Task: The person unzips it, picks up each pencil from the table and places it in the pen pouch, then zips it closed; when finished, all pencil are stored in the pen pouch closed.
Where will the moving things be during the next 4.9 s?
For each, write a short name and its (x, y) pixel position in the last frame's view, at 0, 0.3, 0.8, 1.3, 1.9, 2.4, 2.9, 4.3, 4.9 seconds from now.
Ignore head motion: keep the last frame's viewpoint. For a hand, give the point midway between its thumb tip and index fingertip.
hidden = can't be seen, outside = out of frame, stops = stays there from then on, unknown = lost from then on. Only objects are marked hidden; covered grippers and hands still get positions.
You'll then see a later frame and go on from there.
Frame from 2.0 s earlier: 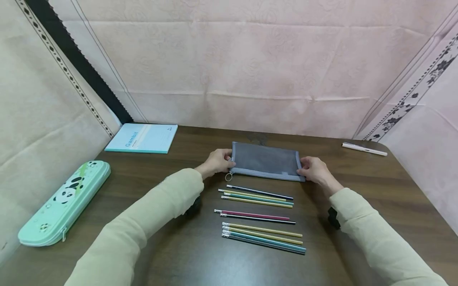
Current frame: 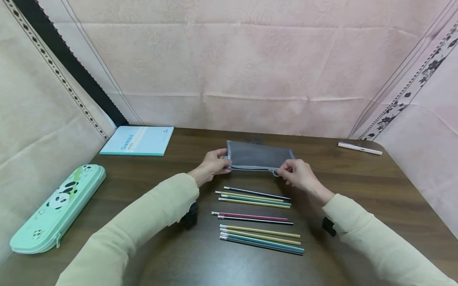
gray mesh zipper pouch: (260, 156) (258, 156) (257, 157) (258, 161) (261, 163) (261, 159) (263, 162) (297, 169) (297, 168)
dark blue pencil: (257, 193) (257, 193) (257, 193) (257, 193) (257, 193) (257, 193) (257, 193) (258, 193) (257, 168)
left hand: (228, 156) (224, 155) (221, 155) (221, 156) (220, 155) (248, 169) (257, 171) (240, 190) (247, 177)
right hand: (278, 174) (295, 174) (307, 175) (298, 166) (294, 166) (292, 165) unknown

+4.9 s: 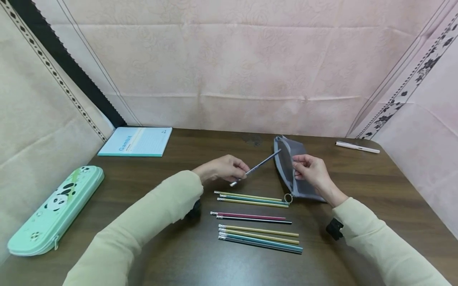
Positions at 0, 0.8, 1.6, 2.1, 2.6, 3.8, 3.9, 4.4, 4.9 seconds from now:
dark blue pencil: (255, 168) (277, 168) hidden hidden hidden hidden hidden hidden hidden
yellow pencil: (248, 196) (248, 196) (248, 196) (248, 196) (240, 187) hidden hidden hidden hidden
left hand: (246, 176) (275, 170) (253, 184) (243, 195) (237, 188) (278, 168) (277, 169) (255, 191) (248, 197)
right hand: (291, 161) (282, 162) (289, 162) stops

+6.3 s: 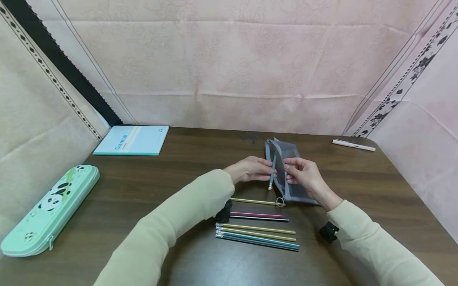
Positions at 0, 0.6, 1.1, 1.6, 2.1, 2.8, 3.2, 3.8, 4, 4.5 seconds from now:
yellow pencil: (250, 202) (250, 202) (250, 202) (250, 202) (248, 201) (244, 199) (240, 185) (274, 169) (277, 168) hidden
left hand: (272, 167) (276, 167) (256, 189) (249, 199) (246, 202) (239, 201) (238, 187) (274, 166) (276, 165) (273, 169)

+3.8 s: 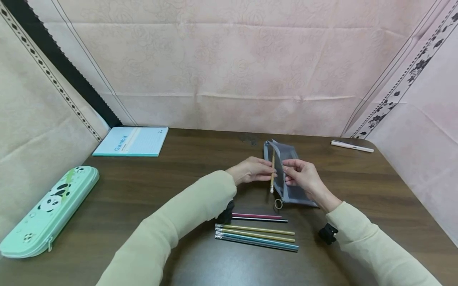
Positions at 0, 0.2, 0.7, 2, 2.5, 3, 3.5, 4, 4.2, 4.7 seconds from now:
red pencil: (246, 215) (246, 215) (246, 215) (246, 215) (245, 215) (240, 210) (247, 184) (272, 171) (276, 171) hidden
left hand: (273, 167) (275, 166) (272, 170) (244, 211) (243, 212) (238, 210) (250, 182) (271, 166) (273, 165) (271, 168)

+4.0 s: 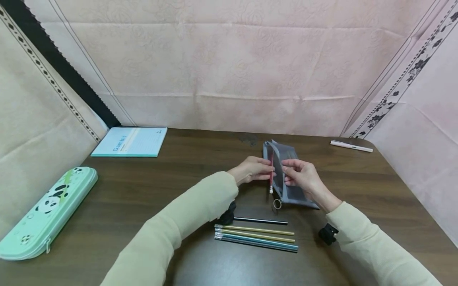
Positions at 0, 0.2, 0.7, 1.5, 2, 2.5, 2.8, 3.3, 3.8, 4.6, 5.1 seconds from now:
black pencil: (251, 220) (251, 220) (251, 220) (251, 220) (251, 218) (249, 216) (247, 199) (255, 181) (273, 172) hidden hidden
left hand: (271, 166) (273, 165) (271, 168) (246, 212) (243, 215) (240, 215) (240, 202) (255, 181) (271, 168) (270, 177) (256, 211)

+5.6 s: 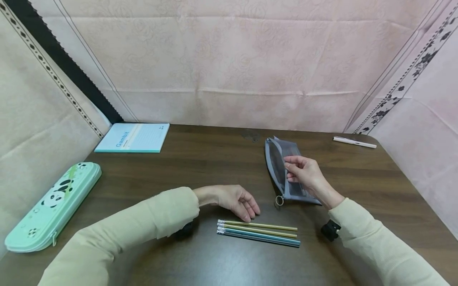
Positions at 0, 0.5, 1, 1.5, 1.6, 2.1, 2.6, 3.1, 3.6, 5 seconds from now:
yellow pencil: (258, 225) (258, 225) (258, 225) (258, 225) (257, 224) (259, 224) (255, 200) (260, 172) (275, 168) hidden
left hand: (251, 218) (249, 220) (249, 221) (248, 222) (248, 222) (247, 222) (245, 203) (260, 174) (275, 165) (253, 222)

